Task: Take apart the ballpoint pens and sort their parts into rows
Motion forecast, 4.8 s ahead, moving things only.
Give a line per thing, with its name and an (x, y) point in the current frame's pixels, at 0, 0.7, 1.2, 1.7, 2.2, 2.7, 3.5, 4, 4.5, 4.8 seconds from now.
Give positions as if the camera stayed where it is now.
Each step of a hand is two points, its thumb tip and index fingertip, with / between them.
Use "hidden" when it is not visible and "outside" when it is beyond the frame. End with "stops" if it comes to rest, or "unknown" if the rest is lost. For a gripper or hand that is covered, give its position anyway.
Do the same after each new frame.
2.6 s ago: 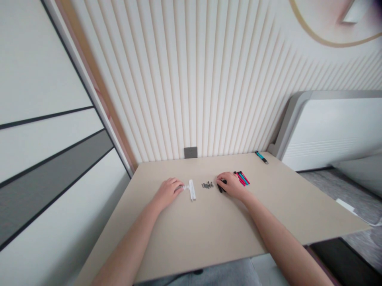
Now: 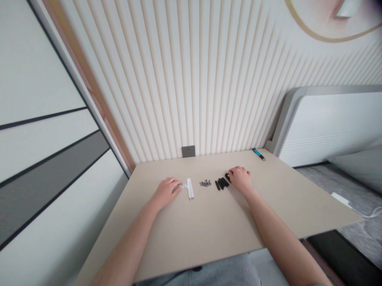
blue and black pen barrel: hidden hidden (220, 170) (208, 179) (209, 177) (212, 174) (202, 188) (201, 190) (197, 186) (196, 186)
left hand: (182, 188)/(183, 185) (181, 188)/(183, 185) (181, 188)/(183, 185) (179, 186)/(182, 183) (179, 186)/(181, 186) (178, 183)/(180, 184) (188, 186)/(189, 185) (191, 190)/(194, 188) (193, 194)/(193, 186) (190, 190)/(192, 186)
right hand: (232, 172)/(229, 174) (230, 173)/(232, 177) (220, 169)/(218, 170) (208, 181)/(202, 176) (209, 179)/(206, 169) (210, 179)/(208, 166) (200, 190)/(195, 187) (199, 193)/(194, 190) (199, 188)/(199, 184) (200, 187)/(201, 184)

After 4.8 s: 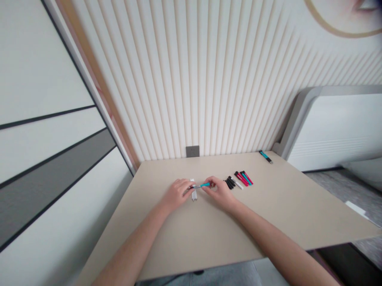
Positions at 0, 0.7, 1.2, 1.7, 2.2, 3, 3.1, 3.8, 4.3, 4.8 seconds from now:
blue and black pen barrel: (200, 187) (197, 185) (196, 184) (191, 178) (193, 181) (194, 182) (194, 182) (195, 182) (188, 174) (189, 174)
left hand: (194, 191)/(196, 186) (191, 189)/(192, 185) (190, 188)/(191, 185) (185, 182)/(185, 180) (186, 184)/(186, 183) (187, 185)/(188, 184) (187, 185)/(188, 184) (187, 185)/(188, 183) (181, 179)/(182, 177) (181, 179)/(182, 177)
right hand: (204, 188)/(205, 185) (206, 184)/(206, 190) (207, 184)/(206, 189) (206, 189)/(203, 190) (201, 198)/(197, 197) (200, 196)/(202, 196) (200, 196)/(203, 196) (207, 190)/(206, 192) (213, 180)/(209, 178) (215, 178)/(210, 178)

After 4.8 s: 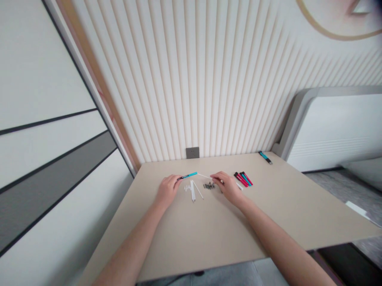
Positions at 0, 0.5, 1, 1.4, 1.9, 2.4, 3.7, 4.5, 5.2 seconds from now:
blue and black pen barrel: (189, 176) (189, 176) (191, 178) (195, 183) (196, 185) (194, 182) (192, 179) stops
white ink refill: (205, 176) (206, 176) (206, 177) (208, 182) (208, 185) (207, 182) (203, 178) stops
left hand: (182, 181)/(182, 179) (182, 181)/(183, 179) (182, 182)/(184, 180) (187, 186)/(189, 184) (189, 188)/(190, 186) (186, 185)/(186, 184) stops
right hand: (215, 180)/(210, 179) (216, 179)/(211, 179) (215, 179)/(211, 180) (211, 182)/(208, 180) (208, 185)/(205, 181) (210, 184)/(208, 185) (221, 178)/(219, 179) (205, 190)/(203, 189) (209, 189)/(205, 190)

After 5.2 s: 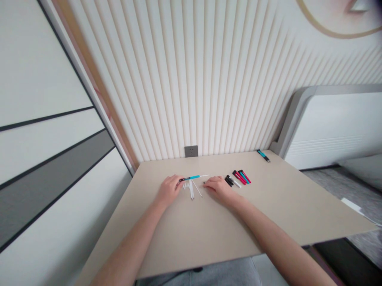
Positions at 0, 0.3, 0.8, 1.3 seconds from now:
right hand: (208, 187)/(203, 189) (218, 174)/(214, 172) (216, 176)/(212, 175) (215, 177)/(211, 177)

